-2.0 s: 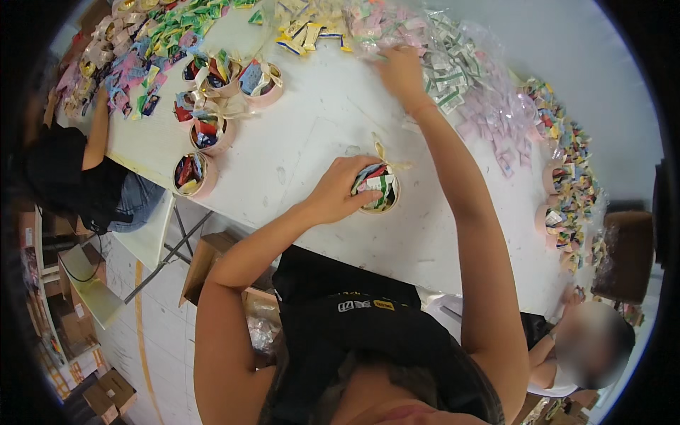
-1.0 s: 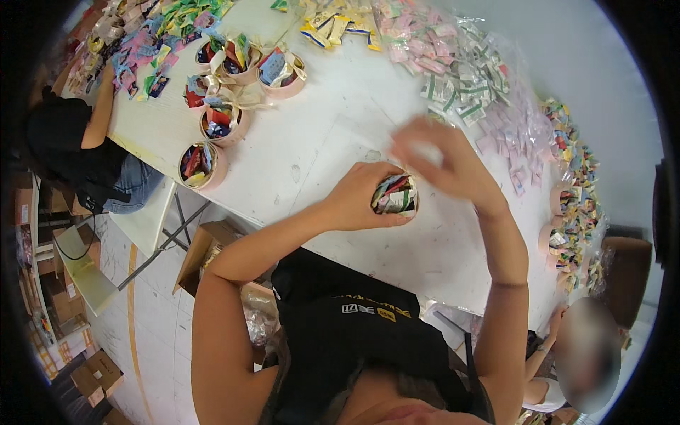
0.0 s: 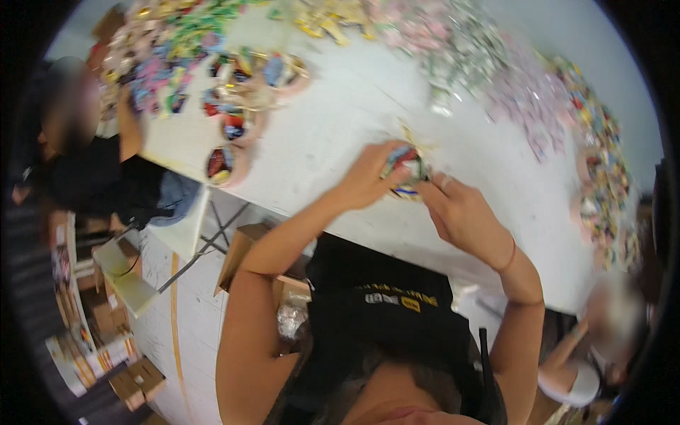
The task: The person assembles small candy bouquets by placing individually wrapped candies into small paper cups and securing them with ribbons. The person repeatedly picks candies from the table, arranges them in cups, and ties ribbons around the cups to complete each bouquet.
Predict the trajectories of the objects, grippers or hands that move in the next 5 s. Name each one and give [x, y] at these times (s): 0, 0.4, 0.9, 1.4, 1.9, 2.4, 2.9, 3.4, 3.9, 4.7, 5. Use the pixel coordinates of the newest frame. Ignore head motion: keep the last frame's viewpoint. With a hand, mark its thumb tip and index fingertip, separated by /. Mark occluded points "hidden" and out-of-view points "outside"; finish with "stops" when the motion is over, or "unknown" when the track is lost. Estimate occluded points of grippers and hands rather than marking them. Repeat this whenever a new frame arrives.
pink round candy cup: [405, 172] [410, 170] [552, 234] [572, 246] stops
pink round candy cup: [225, 166] [225, 166] [225, 166] [360, 175] [410, 183] [409, 192] [405, 194] [415, 196] [413, 195] [406, 191] [412, 190]
lilac wrapped candy: hidden hidden hidden hidden [532, 149] [425, 208] [411, 207] hidden hidden hidden hidden
white and green candy packet: hidden hidden [444, 101] [444, 101] [444, 101] [444, 101] [444, 101] [439, 104] [431, 211] [405, 197] [411, 192]
left hand: [408, 173]/[405, 146] [413, 178]/[407, 146] [186, 184]/[177, 173] [365, 207]/[326, 160] [419, 206]/[386, 140] [416, 194]/[401, 171] [414, 210]/[410, 169] [410, 201]/[410, 169] [407, 195]/[413, 167] [409, 210]/[412, 162] [415, 202]/[416, 160]
right hand: [435, 204]/[423, 190] [410, 206]/[410, 187] [546, 250]/[569, 249] [489, 115]/[496, 103] [535, 156]/[537, 147] [429, 216]/[429, 205] [418, 207]/[417, 205] [436, 115]/[434, 99] [428, 219]/[424, 205] [434, 200]/[434, 194] [409, 51]/[407, 41]

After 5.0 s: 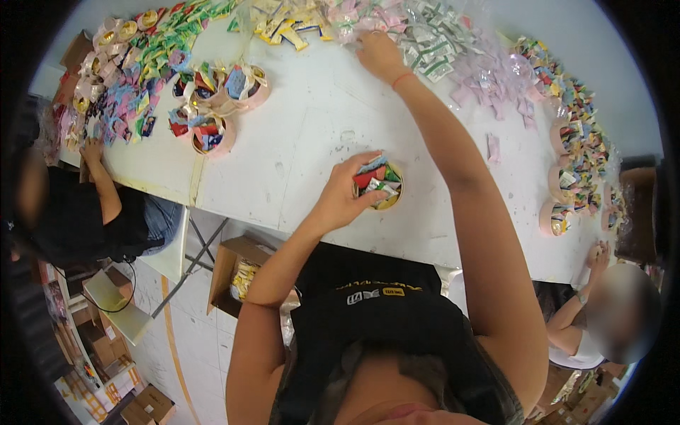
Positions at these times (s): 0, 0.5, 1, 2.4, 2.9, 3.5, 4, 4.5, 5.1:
pink round candy cup: [378, 185] [378, 185] [377, 185] [367, 182] [377, 188] [490, 206] [548, 205] stops
pink round candy cup: [212, 136] [212, 136] [212, 136] [212, 136] [212, 136] [245, 116] [428, 171] [410, 180] [412, 177]
lilac wrapped candy: [493, 148] [493, 148] [493, 148] [493, 148] [493, 148] [493, 148] [490, 147] [418, 197] hidden
pastel wrapped candy: [358, 40] [396, 202] [388, 198] hidden hidden hidden hidden hidden hidden
yellow wrapped candy: hidden hidden hidden [379, 204] [370, 214] [485, 226] hidden hidden hidden
left hand: [385, 196]/[380, 154] [383, 192]/[377, 157] [394, 213]/[376, 157] [372, 192]/[366, 159] [367, 195]/[366, 161] [246, 151]/[230, 130] [354, 186]/[343, 151] [364, 175]/[369, 143] [379, 191]/[374, 154]
right hand: [364, 47]/[361, 37] [405, 208]/[399, 195] [408, 204]/[402, 198] [379, 209]/[382, 197] [382, 223]/[378, 219] [480, 236]/[488, 223] [489, 158]/[492, 142] [417, 198]/[414, 186] [447, 104]/[445, 95]

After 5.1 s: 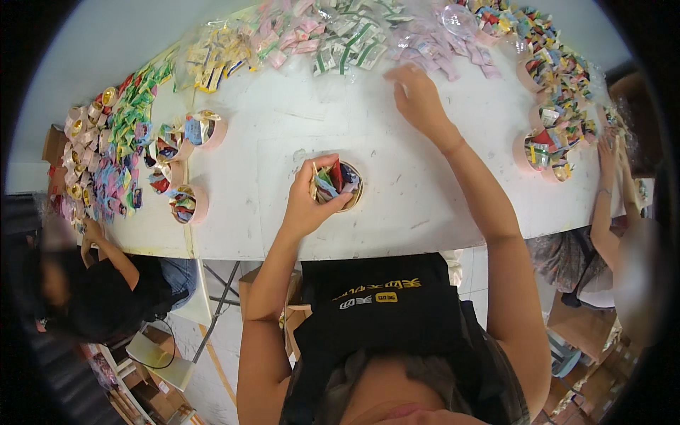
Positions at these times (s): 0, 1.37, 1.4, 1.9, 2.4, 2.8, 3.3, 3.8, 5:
pink round candy cup: [338, 185] [347, 184] [345, 185] [345, 179] [333, 183] [344, 189] [338, 187] [319, 182] [537, 153]
pastel wrapped candy: hidden [324, 28] [320, 29] [349, 202] [329, 197] hidden hidden hidden hidden
yellow wrapped candy: hidden hidden hidden hidden hidden [235, 62] [303, 142] [316, 202] hidden
left hand: [349, 196]/[333, 162] [355, 190]/[341, 165] [356, 190]/[342, 164] [346, 179]/[334, 161] [334, 198]/[319, 164] [338, 207]/[322, 171] [328, 196]/[313, 169] [313, 185]/[311, 166] [217, 150]/[209, 145]
right hand: [393, 86]/[388, 79] [315, 49]/[309, 44] [317, 45]/[312, 41] [361, 195]/[352, 188] [341, 199]/[331, 198] [242, 75]/[238, 72] [321, 155]/[309, 134] [321, 214]/[308, 203] [456, 81]/[458, 72]

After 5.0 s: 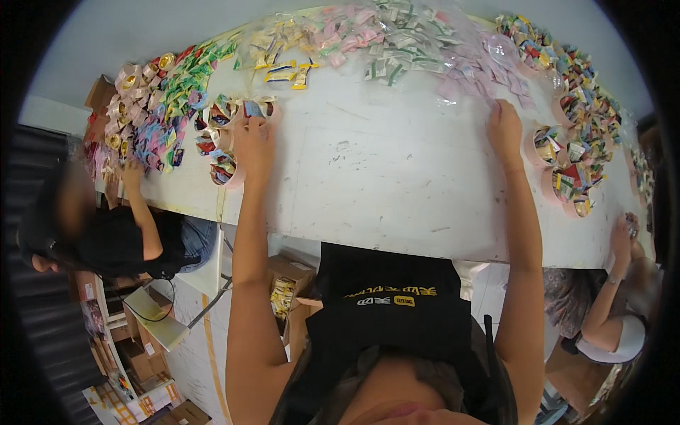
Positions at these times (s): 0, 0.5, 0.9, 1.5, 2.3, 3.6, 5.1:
pink round candy cup: [258, 114] [355, 142] [361, 149] [377, 153] [375, 154] [359, 170] [368, 167]
lilac wrapped candy: [495, 102] [431, 169] [368, 152] hidden hidden hidden hidden
clear bag of white and green packets: [408, 48] [408, 48] [408, 48] [401, 42] [407, 86] [403, 79] [403, 79]
white and green candy packet: hidden hidden hidden hidden [427, 150] [374, 185] hidden
left hand: [267, 130]/[261, 123] [354, 171]/[320, 111] [364, 154]/[362, 123] [384, 169]/[370, 143] [380, 160]/[368, 135] [367, 189]/[354, 145] [374, 183]/[354, 149]
right hand: [495, 107]/[497, 99] [434, 178]/[436, 157] [375, 160]/[371, 155] [420, 31]/[437, 19] [441, 92]/[444, 69] [378, 193]/[372, 186] [384, 154]/[370, 153]

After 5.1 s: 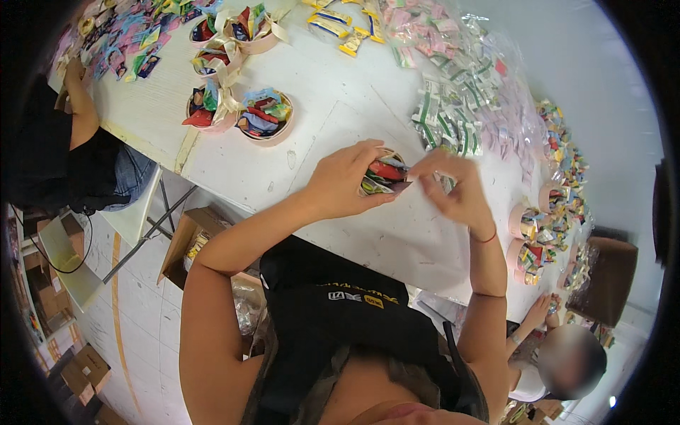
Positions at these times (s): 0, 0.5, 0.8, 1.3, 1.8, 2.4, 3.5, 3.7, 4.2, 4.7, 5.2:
pink round candy cup: [382, 174] [381, 176] [378, 170] [386, 175] [512, 246] stops
pink round candy cup: [266, 116] [266, 116] [266, 116] [266, 116] [283, 111] [359, 158] [372, 189] [371, 191] [371, 186] [363, 199] [365, 199]
pastel wrapped candy: [397, 187] [383, 184] hidden hidden hidden hidden hidden hidden hidden hidden hidden
yellow and blue wrapped candy: [352, 44] [369, 63] [404, 196] [388, 200] hidden hidden hidden hidden hidden hidden hidden
white and green candy packet: hidden hidden hidden [452, 187] [452, 187] [426, 201] [376, 193] [376, 195] hidden hidden hidden
pale green wrapped candy: hidden hidden hidden hidden hidden hidden [394, 42] [409, 99] [365, 199] hidden hidden
yellow and blue wrapped candy: hidden hidden hidden hidden hidden hidden hidden hidden hidden [378, 24] [406, 161]
left hand: [387, 198]/[384, 152] [376, 189]/[381, 156] [371, 181]/[385, 146] [329, 163]/[327, 123] [286, 142]/[288, 126] [365, 168]/[370, 133] [369, 187]/[388, 166] [369, 188]/[389, 168] [371, 181]/[388, 161] [367, 215]/[381, 173] [355, 203]/[375, 170]
right hand: [424, 182]/[413, 174] [381, 76]/[374, 68] [414, 203]/[417, 188] [385, 210]/[392, 195] [442, 211]/[462, 194] [434, 206]/[430, 194] [398, 62]/[391, 48] [406, 109]/[406, 94] [368, 207]/[365, 197] [362, 59]/[355, 45] [406, 156]/[405, 132]

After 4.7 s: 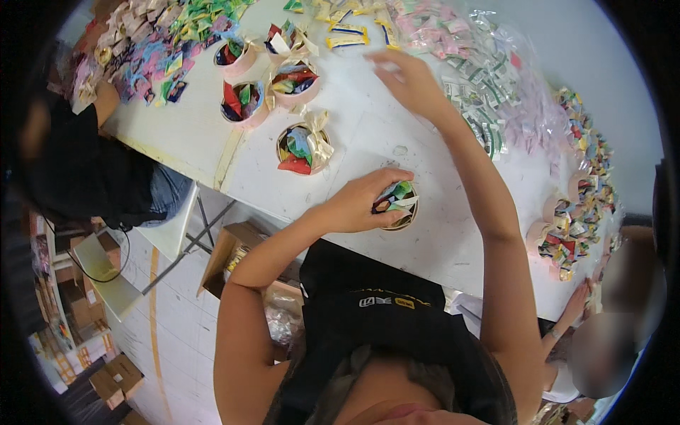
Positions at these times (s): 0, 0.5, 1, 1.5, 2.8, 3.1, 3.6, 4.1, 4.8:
pink round candy cup: [394, 204] [395, 204] [408, 207] [444, 209] [483, 223] [547, 228] [553, 222] stops
pink candy cup with ribbon bow: [304, 148] [304, 148] [304, 148] [304, 148] [304, 148] [289, 147] [399, 187] [406, 191] [409, 191]
yellow and blue wrapped candy: [387, 34] [431, 164] [432, 236] [446, 224] hidden hidden hidden hidden hidden
lilac wrapped candy: hidden hidden hidden [534, 145] [505, 191] [505, 191] [496, 189] [419, 197] [422, 180]
white and green candy packet: hidden hidden hidden hidden hidden [468, 162] [468, 162] [468, 162] [424, 211]
left hand: [400, 219]/[409, 178] [388, 209]/[404, 175] [404, 229]/[408, 178] [436, 213]/[448, 183] [436, 217]/[435, 171] [305, 174]/[263, 109] [412, 201]/[402, 154] [407, 188]/[410, 163] [414, 183]/[411, 169]
right hand: [378, 70]/[369, 57] [430, 159]/[427, 136] [425, 250]/[422, 239] [522, 148]/[527, 141] [470, 245]/[477, 234] [528, 239]/[540, 235] [499, 202]/[498, 191] [425, 202]/[430, 196] [431, 216]/[430, 205]

